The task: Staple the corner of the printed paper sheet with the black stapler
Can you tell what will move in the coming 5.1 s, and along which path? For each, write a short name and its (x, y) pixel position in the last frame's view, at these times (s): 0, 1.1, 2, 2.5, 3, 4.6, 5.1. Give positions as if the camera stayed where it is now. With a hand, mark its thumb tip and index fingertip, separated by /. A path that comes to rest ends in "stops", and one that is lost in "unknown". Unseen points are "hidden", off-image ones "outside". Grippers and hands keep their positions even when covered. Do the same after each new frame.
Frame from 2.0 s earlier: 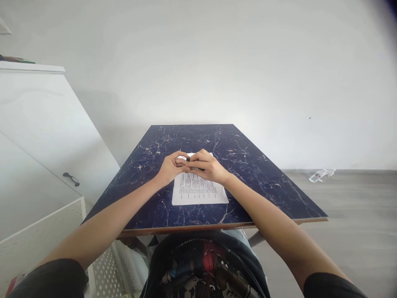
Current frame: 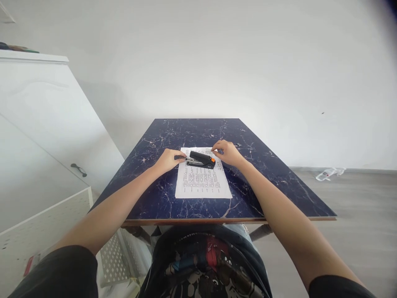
black stapler: (201, 160) (201, 160) (200, 159) (200, 159) (199, 160) (242, 164) (222, 162)
printed paper sheets: (203, 173) (203, 173) (203, 173) (203, 173) (203, 174) (243, 179) (226, 179)
left hand: (185, 160)/(188, 158) (182, 161)/(186, 156) (188, 156)/(190, 154) (179, 154)/(180, 150) stops
right hand: (214, 152)/(211, 153) (210, 153)/(207, 152) (201, 166)/(198, 158) (201, 166)/(198, 157) (202, 167)/(200, 159) (255, 147)/(256, 154) (214, 166)/(217, 164)

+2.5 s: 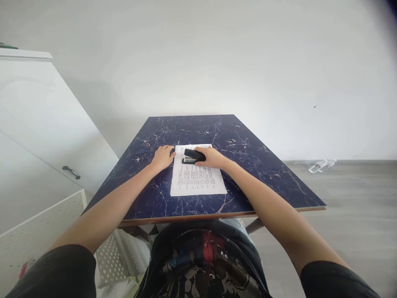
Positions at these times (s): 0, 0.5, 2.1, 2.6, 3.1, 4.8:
black stapler: (195, 156) (195, 157) (236, 160) (217, 158) (152, 160) (160, 163)
printed paper sheets: (197, 171) (198, 171) (238, 175) (221, 175) (155, 177) (157, 178)
right hand: (196, 164)/(193, 155) (197, 164)/(195, 156) (249, 142)/(250, 149) (209, 163)/(212, 161) (146, 165)/(150, 158) (157, 140)/(159, 144)

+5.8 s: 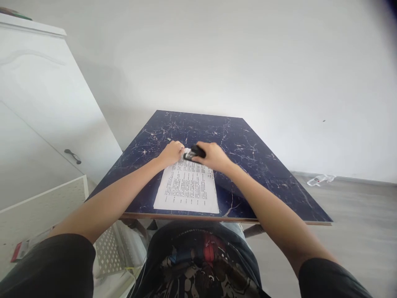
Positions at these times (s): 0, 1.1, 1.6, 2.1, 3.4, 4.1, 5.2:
black stapler: (197, 153) (227, 156) (227, 156) (226, 156) (216, 157) (213, 158) (235, 151)
printed paper sheets: (187, 182) (195, 184) (195, 183) (195, 184) (198, 188) (198, 188) (196, 185)
left hand: (185, 150)/(185, 152) (191, 153)/(192, 150) (191, 152)/(191, 151) (191, 153)/(192, 151) (194, 154)/(194, 153) (194, 155)/(194, 153) (195, 149)/(195, 149)
right hand: (194, 159)/(196, 153) (220, 161)/(219, 155) (220, 160)/(218, 154) (219, 160)/(217, 153) (214, 146)/(209, 151) (209, 154)/(207, 156) (231, 154)/(233, 152)

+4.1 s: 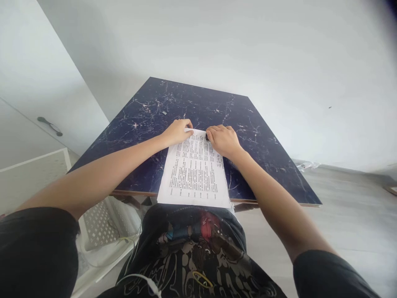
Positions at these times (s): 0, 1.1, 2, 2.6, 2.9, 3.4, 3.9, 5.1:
black stapler: (214, 137) (238, 131) (238, 132) (247, 134) (247, 134) (241, 135) (238, 128) (200, 137)
printed paper sheets: (195, 168) (194, 164) (185, 165) (186, 164) (186, 164) (186, 162) (193, 155) (201, 153)
left hand: (193, 132)/(193, 130) (195, 124)/(195, 124) (188, 130)/(188, 128) (200, 152)/(207, 140) unknown
right hand: (210, 132)/(207, 134) (233, 134)/(236, 132) (231, 128)/(231, 123) (220, 149)/(218, 148) (217, 151)/(216, 149) (235, 127)/(238, 125) (238, 135)/(238, 126) (212, 137)/(208, 134)

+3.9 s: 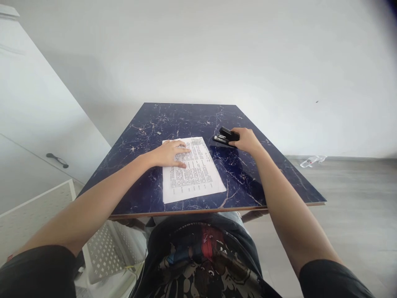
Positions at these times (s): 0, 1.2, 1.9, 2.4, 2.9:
black stapler: (228, 137) (193, 151) (195, 140) (197, 139) (197, 150)
left hand: (186, 167)/(192, 152) (186, 162)/(189, 147) (174, 127)/(181, 135) (168, 131)/(171, 134) (158, 137)/(162, 136)
right hand: (230, 143)/(228, 136) (204, 150)/(201, 148) (203, 146)/(194, 140) (204, 143)/(199, 137) (198, 156)/(197, 149)

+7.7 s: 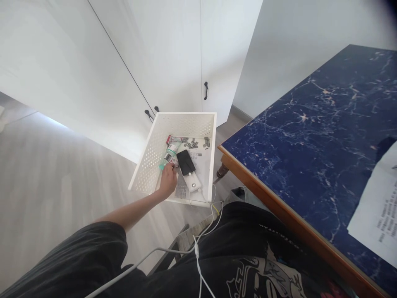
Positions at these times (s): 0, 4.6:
left hand: (174, 169)/(176, 166) (250, 148)/(254, 161)

